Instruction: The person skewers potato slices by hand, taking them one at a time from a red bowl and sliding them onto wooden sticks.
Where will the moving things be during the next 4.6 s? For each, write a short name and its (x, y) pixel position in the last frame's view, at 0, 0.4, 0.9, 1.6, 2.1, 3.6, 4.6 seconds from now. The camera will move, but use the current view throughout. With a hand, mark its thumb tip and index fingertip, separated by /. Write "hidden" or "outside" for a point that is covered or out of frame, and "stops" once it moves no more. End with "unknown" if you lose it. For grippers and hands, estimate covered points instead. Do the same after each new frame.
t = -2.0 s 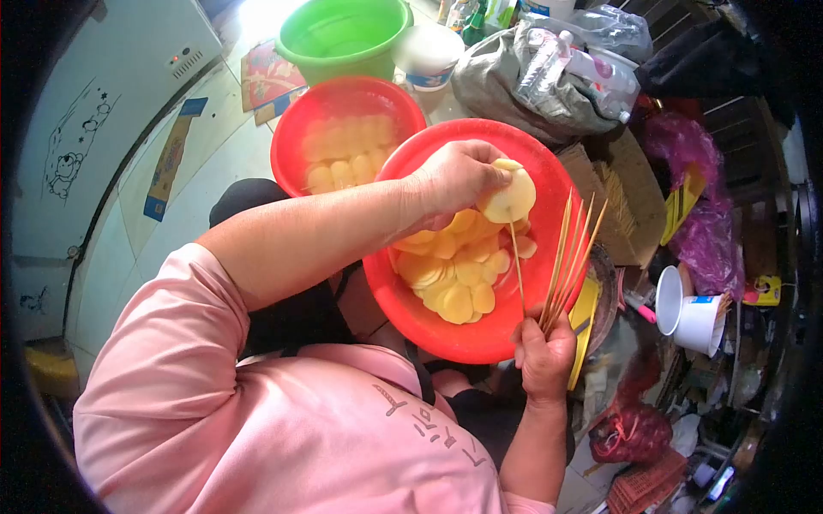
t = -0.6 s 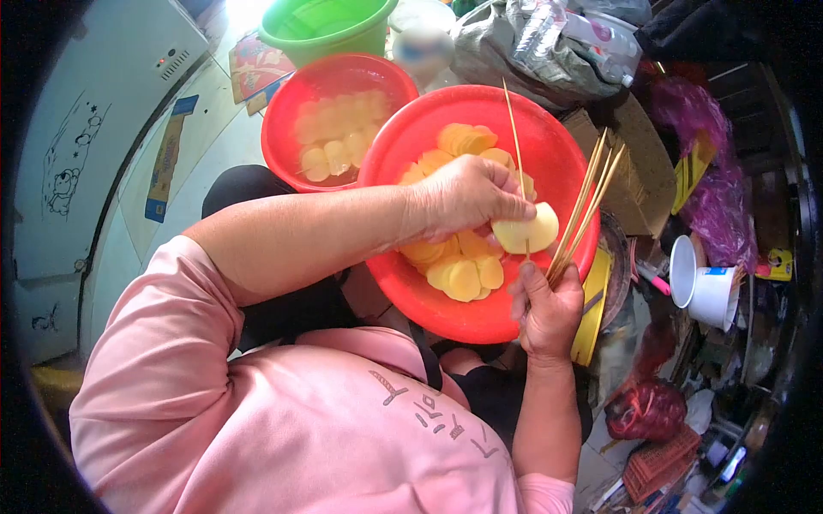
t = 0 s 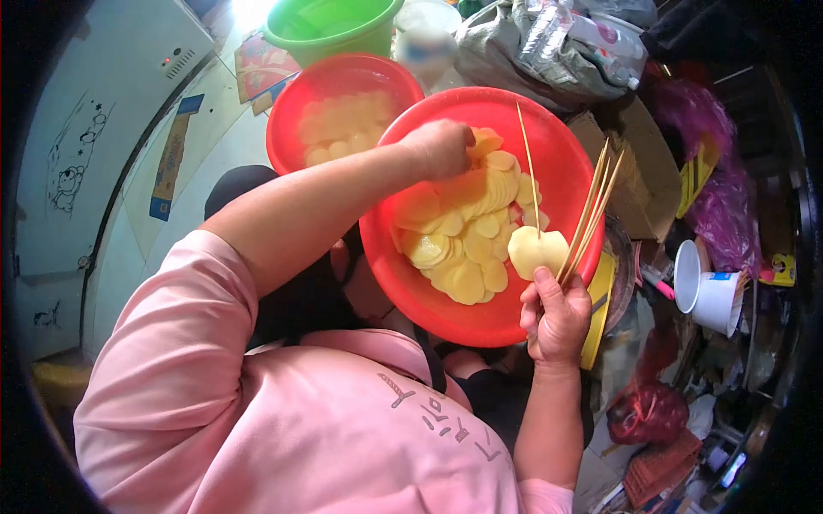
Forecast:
bundle of wooden skewers: (588, 221) (576, 231) (580, 235) (586, 240) (589, 239) (579, 225) hidden
wooden skewer: (535, 203) (521, 213) (518, 215) (524, 214) (524, 214) (524, 206) hidden
potato slice: (538, 253) (529, 266) (528, 273) (533, 274) (533, 273) (529, 262) hidden
potato slice: (482, 143) (486, 147) (486, 101) (493, 91) (497, 97) (528, 219) hidden
left hand: (471, 158)/(468, 148) (477, 160)/(474, 155) (482, 89)/(480, 83) (491, 78)/(486, 72) (484, 81)/(485, 80) (527, 192)/(520, 198) (442, 195)/(448, 193)
right hand: (543, 268)/(541, 267) (536, 281)/(535, 275) (532, 289)/(533, 283) (538, 290)/(539, 282) (539, 289)/(539, 285) (533, 277)/(533, 273) unknown

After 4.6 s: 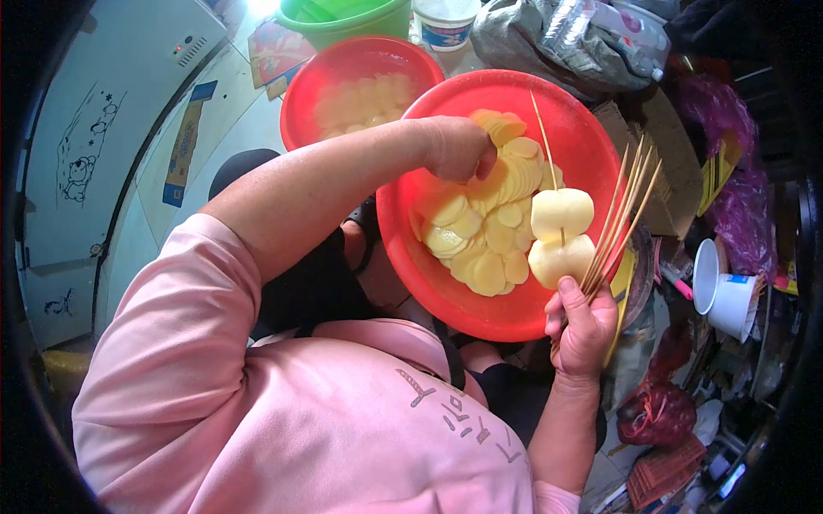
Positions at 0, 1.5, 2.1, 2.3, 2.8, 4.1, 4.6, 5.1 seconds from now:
bundle of wooden skewers: hidden (610, 238) (616, 234) (617, 235) (620, 230) (626, 230) (637, 237) (635, 246)
wooden skewer: hidden (545, 208) (544, 201) (545, 203) (545, 204) (565, 200) (577, 207) (570, 212)
potato slice: hidden (556, 273) (558, 273) (558, 274) (555, 267) (570, 262) (579, 267) (576, 279)
potato slice: hidden (552, 228) (553, 225) (554, 227) (550, 221) (570, 217) (580, 222) (576, 236)
potato slice: hidden (510, 114) (506, 89) (515, 95) (518, 111) (563, 177) (573, 182) (569, 196)
left hand: (463, 181)/(469, 180) (504, 108)/(507, 102) (507, 73)/(508, 68) (514, 80)/(512, 79) (513, 86)/(517, 92) (504, 189)/(498, 173) (512, 224)/(507, 220) (548, 125)/(547, 121)

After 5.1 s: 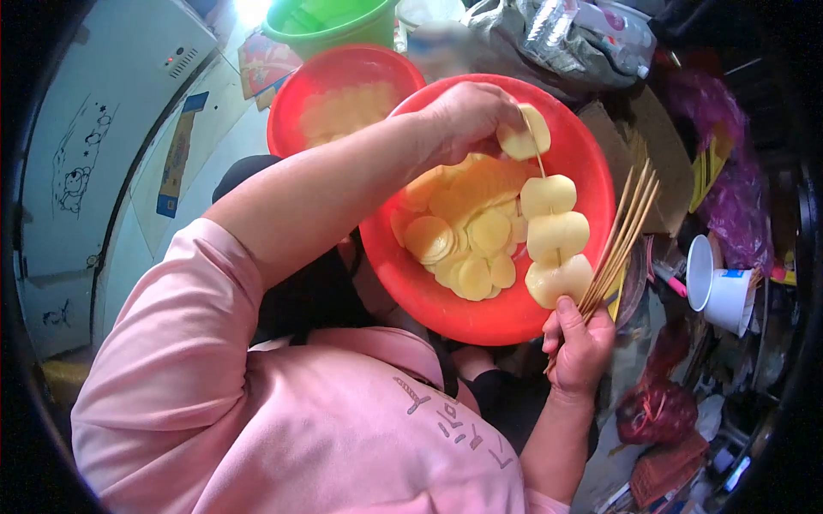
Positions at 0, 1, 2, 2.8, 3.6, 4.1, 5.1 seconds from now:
potato slice: (525, 132) (507, 93) (514, 118) (547, 155) (531, 161) (527, 161) (522, 159)
left hand: (526, 126)/(525, 123) (505, 75)/(501, 76) (513, 90)/(513, 97) (490, 127)/(475, 127) (463, 193)/(458, 173) (465, 198)/(459, 179) (497, 89)/(503, 82)

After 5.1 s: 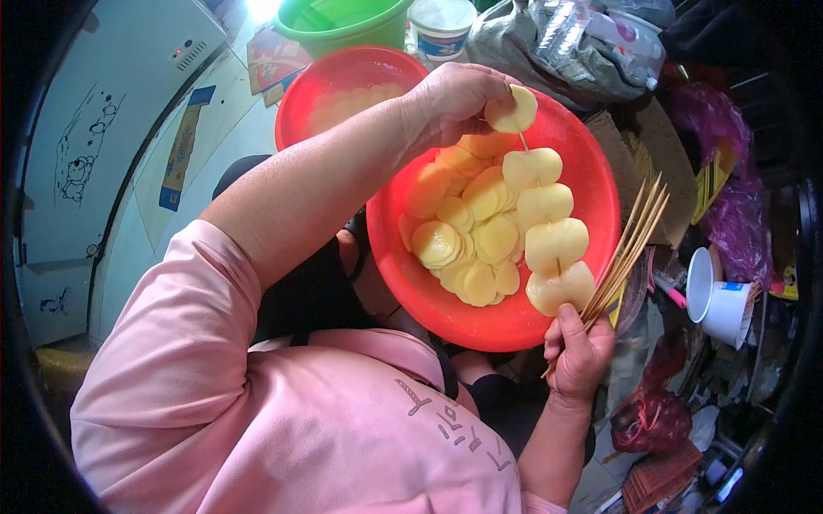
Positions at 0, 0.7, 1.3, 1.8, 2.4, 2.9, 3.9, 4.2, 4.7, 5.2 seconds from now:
bundle of wooden skewers: (624, 254) (628, 260) (618, 257) (600, 255) (607, 252) (613, 251) (634, 259) (645, 252) (568, 244) (583, 247)
wooden skewer: (550, 221) (553, 219) (546, 217) (543, 223) (547, 220) (554, 220) (579, 255) (562, 252) stops
potato slice: (561, 289) (562, 283) (551, 280) (545, 282) (548, 279) (557, 279) (598, 285) (592, 285) stops
potato slice: (557, 244) (558, 241) (551, 240) (545, 244) (550, 239) (556, 239) (581, 259) (565, 263) stops
potato slice: (545, 204) (547, 200) (541, 198) (539, 204) (543, 200) (552, 204) (573, 244) (563, 244) stops
potato slice: (532, 168) (536, 166) (532, 164) (532, 169) (538, 170) (553, 173) (560, 228) (551, 227) stops
potato slice: (512, 109) (517, 104) (526, 124) (527, 133) (538, 146) (543, 148) (551, 214) stops
potato slice: hidden hidden hidden hidden hidden hidden hidden hidden (546, 172) (539, 151)
left hand: (511, 97)/(517, 91) (519, 87)/(516, 89) (520, 104)/(520, 110) (526, 107)/(527, 118) (542, 128)/(540, 142) (545, 188)/(542, 145) (490, 246)/(491, 230) (505, 248)/(511, 225) (547, 166)/(547, 159) (540, 142)/(541, 138)
right hand: (567, 306)/(567, 303) (569, 304)/(568, 303) (557, 304)/(560, 297) (551, 304)/(550, 301) (554, 300)/(553, 299) (560, 299)/(559, 296) (603, 289)/(605, 293) (619, 283)/(627, 290) (555, 293)/(546, 286) (548, 300)/(554, 299)

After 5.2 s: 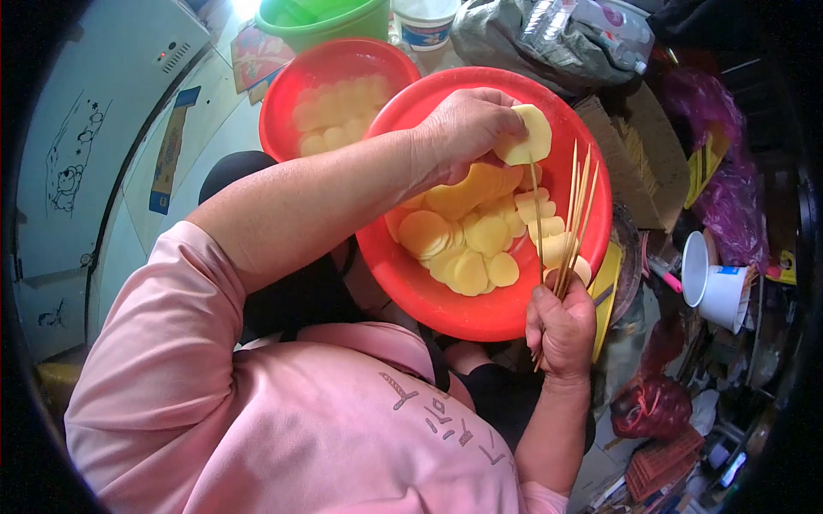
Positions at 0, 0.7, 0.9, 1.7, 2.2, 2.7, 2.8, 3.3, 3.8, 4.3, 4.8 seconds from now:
bundle of wooden skewers: (574, 231) (576, 234) (578, 234) (574, 235) (590, 259) (608, 259) (606, 259) (599, 258) (593, 250) (598, 256) (601, 255)
wooden skewer: (539, 225) (539, 239) (540, 236) (545, 216) (549, 194) (564, 208) (562, 208) (546, 215) (535, 203) (539, 206) (544, 206)
potato slice: (525, 135) (536, 164) (533, 162) (540, 156) (552, 264) (567, 268) (566, 268) (557, 273) (549, 275) (556, 278) (557, 278)
potato slice: hidden hidden hidden hidden hidden hidden hidden (524, 173) (499, 83) (516, 93) (518, 89)
left hand: (525, 126)/(526, 122) (534, 149)/(540, 151) (538, 140)/(541, 142) (545, 137)/(541, 140) (560, 254)/(548, 249) (500, 237)/(495, 217) (493, 232)/(493, 217) (518, 163)/(518, 161) (498, 72)/(493, 63) (506, 80)/(507, 76) (505, 75)/(506, 72)
right hand: (539, 287)/(546, 286) (539, 287)/(546, 283) (538, 288)/(546, 283) (544, 277)/(547, 276) (552, 271)/(556, 261) (570, 277)/(568, 274) (569, 278)/(567, 273) (561, 283)/(558, 280) (552, 285)/(551, 281) (557, 289)/(556, 284) (559, 289)/(558, 286)

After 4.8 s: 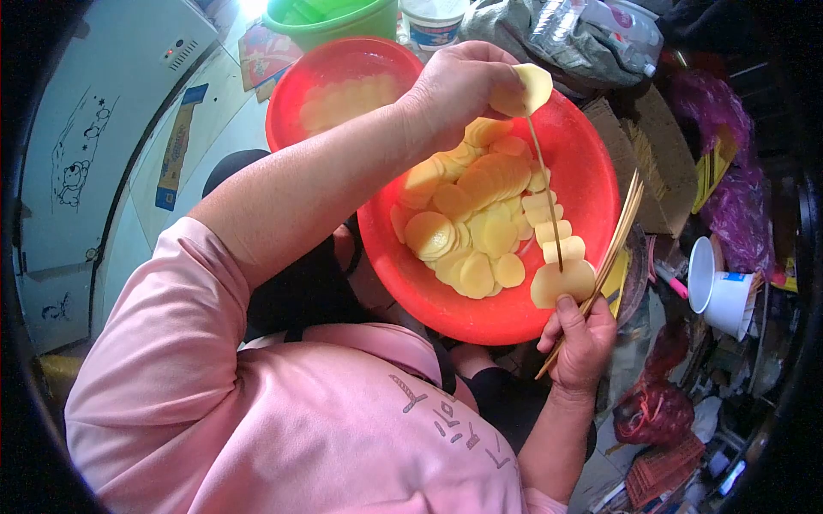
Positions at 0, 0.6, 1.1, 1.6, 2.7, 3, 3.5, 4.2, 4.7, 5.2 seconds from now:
wooden skewer: (552, 209) (552, 210) (556, 205) (576, 207) (546, 218) (538, 205) (544, 209) (544, 214) (552, 214) (581, 214)
potato slice: (563, 283) (561, 284) (560, 276) (579, 277) (559, 283) (555, 282) (558, 284) (554, 289) (558, 281) (582, 282)
potato slice: (527, 90) (532, 114) (559, 234) (578, 237) (553, 244) (546, 242) (551, 245) (549, 251) (555, 243) (582, 243)
potato slice: hidden hidden hidden hidden (517, 165) (504, 99) (516, 97) (523, 115) (552, 201) (581, 199)
left hand: (514, 75)/(515, 73) (528, 92)/(527, 89) (563, 217)/(549, 222) (567, 196)/(555, 205) (508, 160)/(512, 154) (500, 91)/(500, 85) (509, 84)/(508, 79) (522, 93)/(522, 94) (555, 180)/(540, 184) (531, 193)/(525, 193)
right hand: (565, 294)/(564, 291) (561, 299)/(559, 291) (562, 287)/(561, 278) (582, 285)/(577, 280) (564, 290)/(560, 286) (558, 290)/(556, 283) (560, 293)/(559, 285) (555, 298)/(556, 289) (559, 291)/(558, 284) (587, 288)/(584, 286)

